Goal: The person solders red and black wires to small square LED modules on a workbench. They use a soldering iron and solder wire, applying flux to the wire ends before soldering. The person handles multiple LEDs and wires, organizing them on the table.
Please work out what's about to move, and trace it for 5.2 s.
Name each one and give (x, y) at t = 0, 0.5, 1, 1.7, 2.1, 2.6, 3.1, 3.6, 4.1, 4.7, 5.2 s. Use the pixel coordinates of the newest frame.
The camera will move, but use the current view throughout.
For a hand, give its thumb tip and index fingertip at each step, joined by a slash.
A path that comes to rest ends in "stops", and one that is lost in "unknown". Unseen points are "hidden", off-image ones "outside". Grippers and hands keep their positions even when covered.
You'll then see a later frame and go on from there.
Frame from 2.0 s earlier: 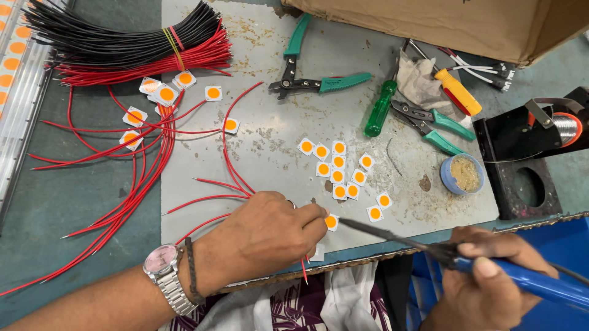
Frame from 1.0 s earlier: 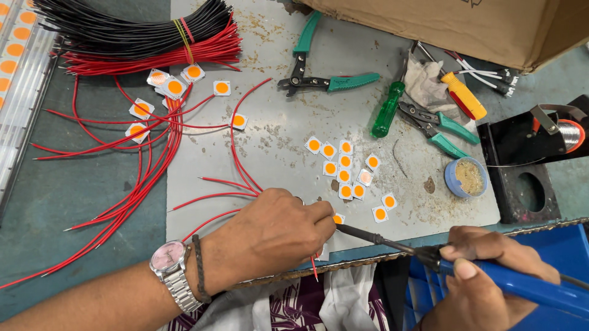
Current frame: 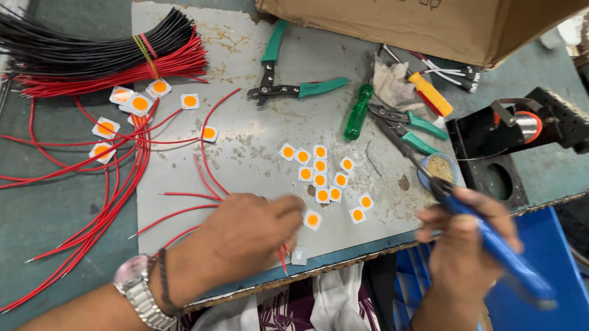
blue soldering iron: (456, 204) (372, 205) (355, 209) (346, 213) (356, 213) (440, 259) (424, 239) (436, 241) (427, 241) (428, 240) (435, 238)
square LED module: (313, 220) (252, 108) (273, 144) stops
square LED module: (357, 215) (340, 216) (322, 220) (313, 221) (311, 225) (310, 224) (314, 221) stops
left hand: (289, 235)/(287, 225) (238, 127)/(236, 136) (288, 194)/(290, 176) (296, 244)/(290, 231) (293, 244)/(288, 227) (294, 240)/(294, 225) (298, 237)/(297, 223) (299, 239)/(298, 224) (301, 237)/(298, 223) stops
right hand: (461, 218)/(463, 201) (342, 223)/(366, 205) (327, 228)/(348, 209) (320, 232)/(341, 212) (334, 233)/(352, 209) (450, 244)/(450, 253) (432, 235)/(426, 225) (439, 235)/(447, 226) (424, 236)/(423, 223) (428, 237)/(424, 224) (443, 234)/(440, 226)

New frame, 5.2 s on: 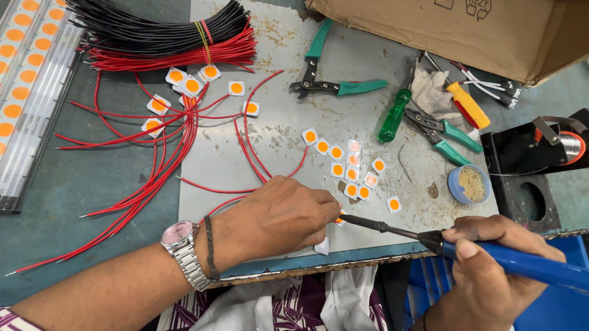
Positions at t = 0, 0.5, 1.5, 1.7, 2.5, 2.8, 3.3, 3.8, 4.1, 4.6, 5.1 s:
blue soldering iron: (458, 248) (485, 234) (447, 190) (434, 191) (390, 199) (390, 203) (382, 207) (449, 234) (472, 267) (460, 259) (470, 270)
square LED module: (310, 136) (310, 136) (297, 144) (302, 145) (314, 169) stops
square LED module: (340, 218) (340, 217) (319, 119) stops
square LED module: (394, 204) (394, 204) (394, 204) (394, 202) (346, 218) (345, 220) stops
left hand: (319, 229)/(318, 217) (322, 231)/(326, 215) (276, 134)/(266, 133) (279, 127)/(274, 131) (321, 222)/(321, 215) (320, 227)/(316, 220) (320, 233)/(316, 224) (322, 232)/(318, 220) (322, 233)/(318, 221) (323, 230)/(319, 220) (328, 236)/(320, 224)
right hand: (467, 245)/(464, 237) (520, 243)/(524, 238) (409, 208)/(442, 192) (395, 210)/(427, 191) (355, 219)/(385, 202) (355, 224)/(385, 208) (348, 228)/(376, 213) (454, 253)/(466, 225) (480, 265)/(478, 261) (460, 254)/(462, 246) (469, 261)/(484, 256)

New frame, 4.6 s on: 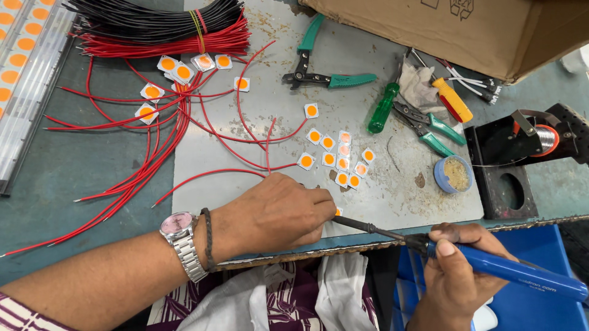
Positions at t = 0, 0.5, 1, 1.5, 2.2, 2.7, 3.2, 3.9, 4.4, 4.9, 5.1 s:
blue soldering iron: (446, 250) (455, 259) (449, 254) (458, 264) (448, 255) (456, 258) (493, 259) (466, 259) (458, 263) (466, 269) (466, 268)
square LED module: (311, 110) (311, 110) (311, 110) (311, 110) (311, 110) (311, 110) (311, 110) (311, 110) (311, 110) (290, 133) (284, 140)
square LED module: (337, 212) (338, 213) (340, 213) (341, 213) hidden hidden (356, 210) (271, 101) (260, 106) (321, 56) (274, 133)
left hand: (315, 224)/(310, 214) (320, 229)/(312, 218) (321, 229)/(315, 219) (319, 238)/(316, 221) (320, 236)/(314, 222) (320, 235)/(315, 221) (321, 227)/(322, 219) (254, 111)/(250, 107) (240, 131)/(231, 119) (271, 90)/(259, 81) (253, 153)/(246, 140)
right hand: (446, 245)/(448, 238) (454, 251)/(468, 246) (439, 244)/(444, 241) (454, 253)/(461, 249) (439, 245)/(443, 240) (459, 254)/(464, 250) (523, 265)/(513, 264) (486, 273)/(463, 261) (480, 282)/(448, 279) (495, 303)/(457, 289) (493, 301)/(457, 287)

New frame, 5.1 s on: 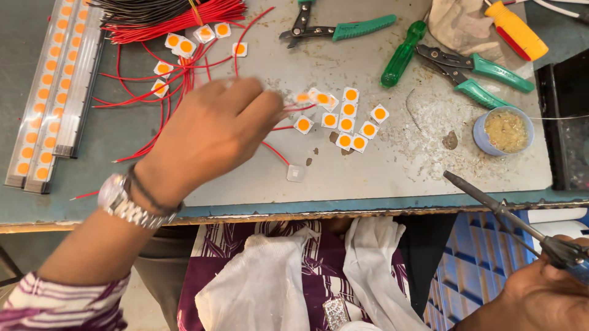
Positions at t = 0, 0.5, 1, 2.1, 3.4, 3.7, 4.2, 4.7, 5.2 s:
blue soldering iron: (566, 257) (566, 255) (560, 246) (548, 238) (520, 219) (384, 151) (386, 154) (375, 166) (496, 203)
square LED module: (298, 102) (292, 120) (304, 122) hidden hidden hidden hidden hidden hidden
square LED module: (302, 97) (281, 115) (287, 122) hidden hidden hidden hidden hidden hidden
square LED module: hidden hidden hidden hidden hidden (352, 142) (348, 172) (345, 178) (347, 180)
single red wire: (236, 55) (236, 55) (236, 55) (236, 55) hidden (205, 118) (257, 180) (266, 177) (268, 176)
left hand: (279, 119)/(270, 107) (265, 173)/(250, 121) (240, 143)/(235, 141) outside outside (267, 123)/(262, 117) (322, 195)/(320, 189) (330, 201)/(322, 192) (327, 200)/(326, 186)
right hand: outside/(549, 277) outside/(568, 263) outside/(568, 261) (575, 262)/(549, 246) (505, 242)/(520, 224) (367, 173)/(372, 159) (358, 182)/(371, 164) (348, 187)/(362, 170) (509, 220)/(509, 190)

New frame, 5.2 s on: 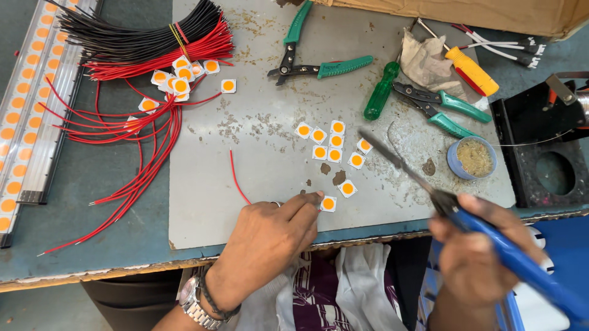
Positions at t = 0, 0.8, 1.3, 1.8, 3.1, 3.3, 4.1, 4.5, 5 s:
blue soldering iron: (462, 219) (444, 233) (437, 237) (438, 238) (463, 228) (515, 218) (477, 180) (478, 173) (453, 155)
bunch of LED modules with red wires: (170, 104) (170, 104) (170, 104) (170, 104) (170, 104) (170, 104) (161, 101) (176, 118) (187, 153)
square LED module: (329, 203) (332, 200) (332, 199) (335, 199) (335, 197) (343, 197) hidden hidden hidden
left hand: (310, 224)/(308, 211) (312, 221)/(314, 208) (317, 222)/(314, 212) (319, 221)/(315, 213) (318, 218)/(316, 208) (323, 217)/(318, 210) (198, 98)/(185, 93) (214, 158)/(179, 138) (202, 179)/(149, 171)
right hand: (475, 233)/(472, 206) (440, 215)/(433, 207) (426, 222)/(424, 211) (432, 221)/(432, 212) (479, 212)/(471, 205) (552, 225)/(531, 211) (508, 188)/(489, 183) (503, 183)/(486, 178) (471, 164)/(458, 155)

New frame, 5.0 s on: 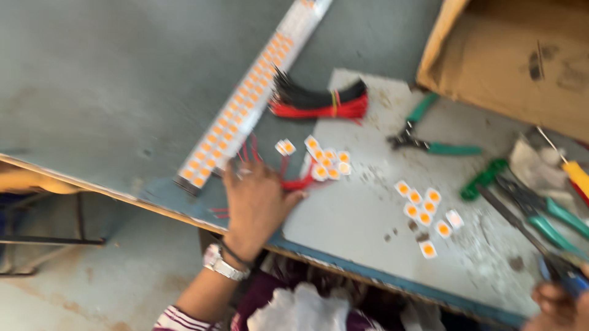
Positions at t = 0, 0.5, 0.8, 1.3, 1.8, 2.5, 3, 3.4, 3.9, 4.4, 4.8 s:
blue soldering iron: (557, 265) outside outside outside outside outside outside outside hidden hidden hidden
bundle of black and red wires: (319, 99) (319, 99) (319, 99) (319, 99) (319, 99) (319, 99) (319, 99) (319, 99) (321, 96) (294, 136) (298, 187)
bunch of LED modules with red wires: (308, 175) (301, 162) (266, 156) (263, 146) (277, 161) (360, 202) (559, 231) (541, 240) (385, 202) (395, 210) (416, 217)
cluster of loose LED modules: (426, 209) (426, 209) (426, 209) (426, 209) (425, 204) (452, 199) (452, 199) (452, 191) stops
left hand: (303, 197)/(269, 177) (280, 170)/(291, 160) (246, 174)/(242, 159) (252, 166)/(239, 169) (262, 145)/(282, 163) (349, 227)/(358, 247) (407, 311)/(427, 270) (432, 261)/(448, 229) (337, 118)/(335, 78) (328, 141)/(305, 118) (334, 198)/(309, 166)
right hand: (580, 286)/(564, 270) outside outside outside (347, 246)/(362, 192) (354, 228)/(360, 225) (562, 253)/(528, 251) (551, 263)/(517, 266) (397, 208)/(403, 200) (407, 230)/(419, 194) (331, 217)/(336, 202)

